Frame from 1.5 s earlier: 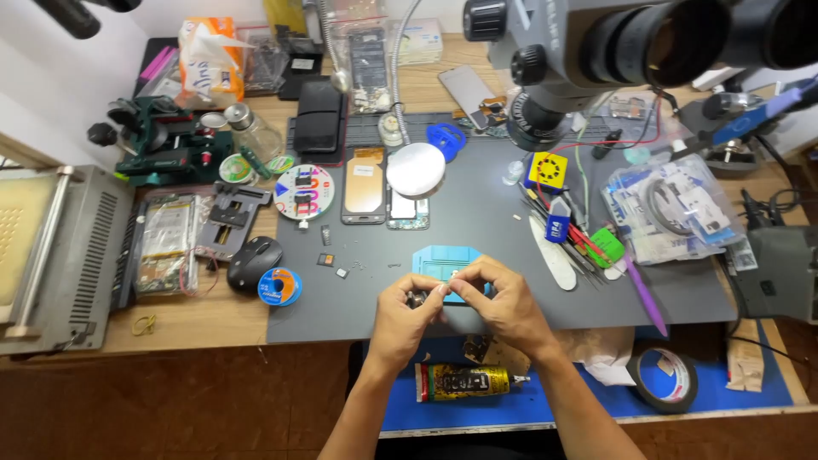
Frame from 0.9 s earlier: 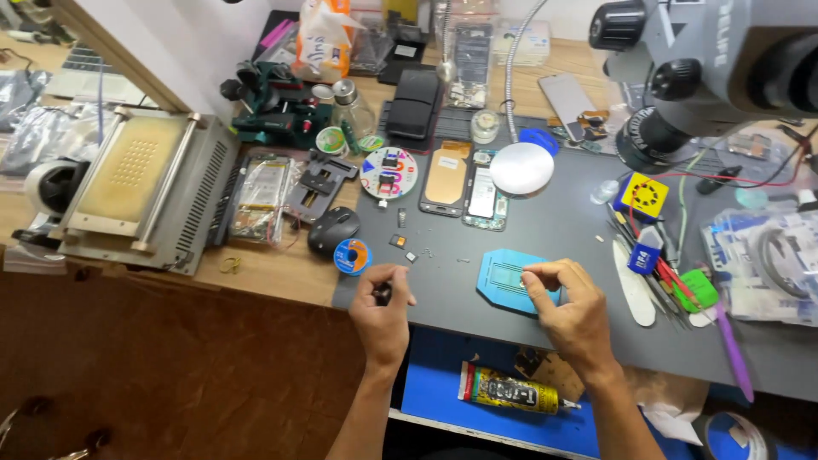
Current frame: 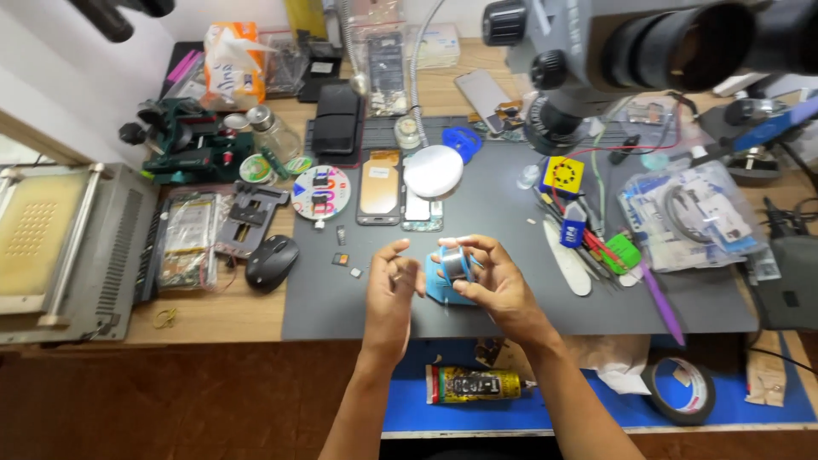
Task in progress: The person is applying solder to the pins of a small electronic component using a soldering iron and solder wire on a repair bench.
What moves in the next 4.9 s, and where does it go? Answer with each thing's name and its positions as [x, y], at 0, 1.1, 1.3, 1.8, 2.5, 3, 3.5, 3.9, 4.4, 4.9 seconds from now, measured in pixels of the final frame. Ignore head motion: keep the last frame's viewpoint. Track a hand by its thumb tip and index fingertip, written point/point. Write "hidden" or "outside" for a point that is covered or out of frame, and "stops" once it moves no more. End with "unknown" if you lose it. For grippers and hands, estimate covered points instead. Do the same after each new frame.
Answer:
blue spool of solder wire: [454, 263] [457, 265] [456, 268] [493, 256] [513, 244] [479, 367] [473, 316] [499, 321] [493, 263] [468, 256]
small dark metal cylinder: hidden [421, 280] [414, 284] [419, 298] hidden hidden hidden [432, 332] [436, 315] [421, 286]
left hand: [412, 262]/[409, 248] [438, 281]/[449, 251] [445, 282]/[445, 258] [451, 285]/[454, 287] [478, 340]/[486, 325] [434, 295]/[437, 285] [447, 323]/[449, 323] [469, 322]/[476, 321] [455, 299]/[458, 309] [447, 262]/[453, 279]
right hand: [454, 285]/[459, 239] [453, 291]/[453, 248] [466, 314]/[485, 222] [495, 282]/[497, 237] [507, 273]/[523, 229] [496, 394]/[465, 335] [484, 345]/[478, 294] [518, 329]/[487, 299] [515, 253]/[469, 272] [492, 242]/[488, 250]

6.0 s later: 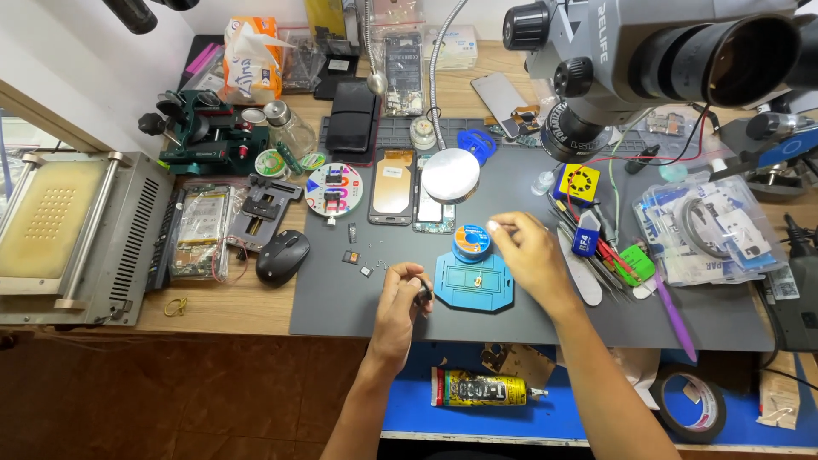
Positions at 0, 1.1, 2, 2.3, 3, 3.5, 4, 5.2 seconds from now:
small dark metal cylinder: [423, 294] [418, 298] [432, 297] [424, 290] [448, 304] [452, 308] hidden [427, 295]
left hand: [414, 284]/[423, 273] [436, 287]/[443, 279] [453, 284]/[454, 276] [427, 291]/[440, 268] [441, 302]/[448, 265] [444, 304]/[455, 268] [454, 294]/[464, 295] [451, 281]/[450, 278]
right hand: [493, 230]/[492, 223] [494, 260]/[489, 268] [485, 256]/[486, 254] [491, 264]/[488, 255] [485, 311]/[483, 286] [488, 305]/[483, 301] [498, 312]/[498, 314] [704, 307]/[687, 303]

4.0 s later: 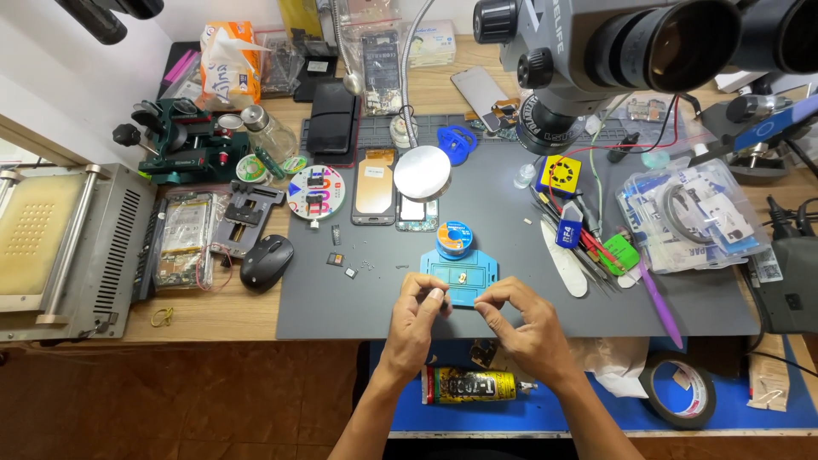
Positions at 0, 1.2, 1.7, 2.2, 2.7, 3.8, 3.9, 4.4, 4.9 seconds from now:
green and black soldering iron: hidden outside outside outside outside outside outside [584, 324] [505, 312]
small dark metal cylinder: hidden [411, 293] [391, 298] [391, 299] [390, 300] [399, 302] [406, 300] [420, 297] [431, 292]
left hand: [437, 291]/[447, 291] [435, 277]/[434, 275] [417, 281]/[413, 276] unknown
right hand: [480, 306]/[481, 308] [685, 292]/[668, 289] outside outside outside outside outside [574, 323]/[583, 315] [496, 318]/[496, 300]

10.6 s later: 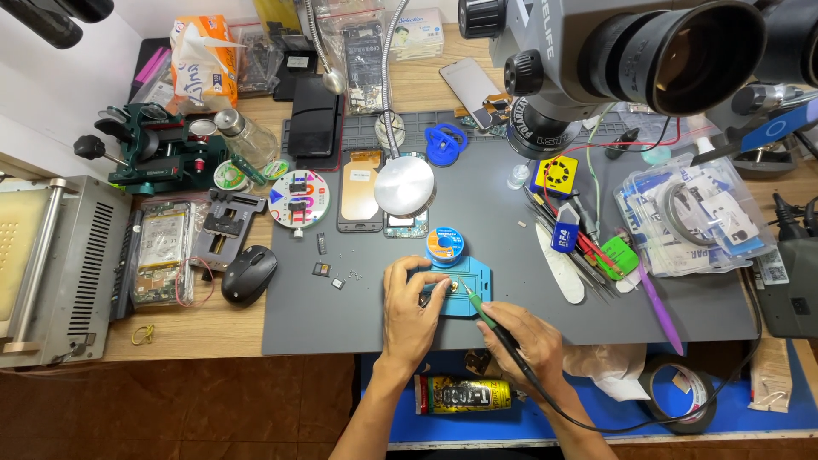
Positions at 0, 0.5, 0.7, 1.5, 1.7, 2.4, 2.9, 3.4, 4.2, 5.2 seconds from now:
green and black soldering iron: [489, 321] [490, 321] [489, 321] [490, 321] [490, 321] [477, 318] [470, 313] [469, 313] [470, 313] [501, 331]
small dark metal cylinder: [424, 298] [424, 298] [424, 298] [424, 298] [424, 298] [393, 297] [395, 298] [394, 298] [395, 298] [420, 301]
left hand: [445, 280]/[445, 280] [445, 280]/[445, 280] [445, 282]/[445, 280] [445, 282]/[444, 280] [445, 282]/[444, 280] [414, 276]/[413, 273] [415, 279]/[415, 274] [415, 279]/[415, 275] [415, 279]/[415, 276] [440, 283]/[440, 280]
right hand: [481, 324]/[484, 309] [480, 324]/[484, 308] [480, 324]/[484, 308] [480, 325]/[483, 309] [480, 325]/[484, 310] [466, 324]/[470, 302] [461, 320]/[462, 298] [462, 322]/[463, 300] [462, 322]/[463, 299] [489, 332]/[495, 314]

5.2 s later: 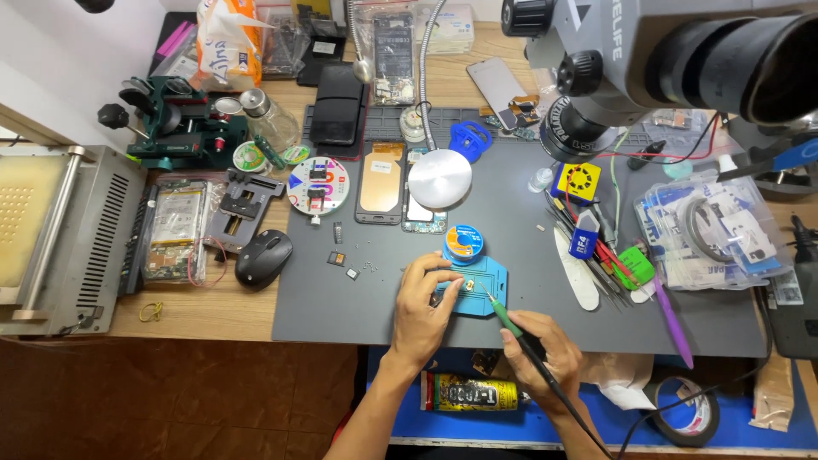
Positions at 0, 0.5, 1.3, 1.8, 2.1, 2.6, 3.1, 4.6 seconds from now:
green and black soldering iron: [516, 333] [510, 329] [508, 325] [508, 323] [501, 319] stops
right hand: [504, 334]/[511, 316] [497, 327]/[504, 309] [496, 327]/[503, 308] [497, 330]/[504, 307] [492, 326]/[497, 303] stops

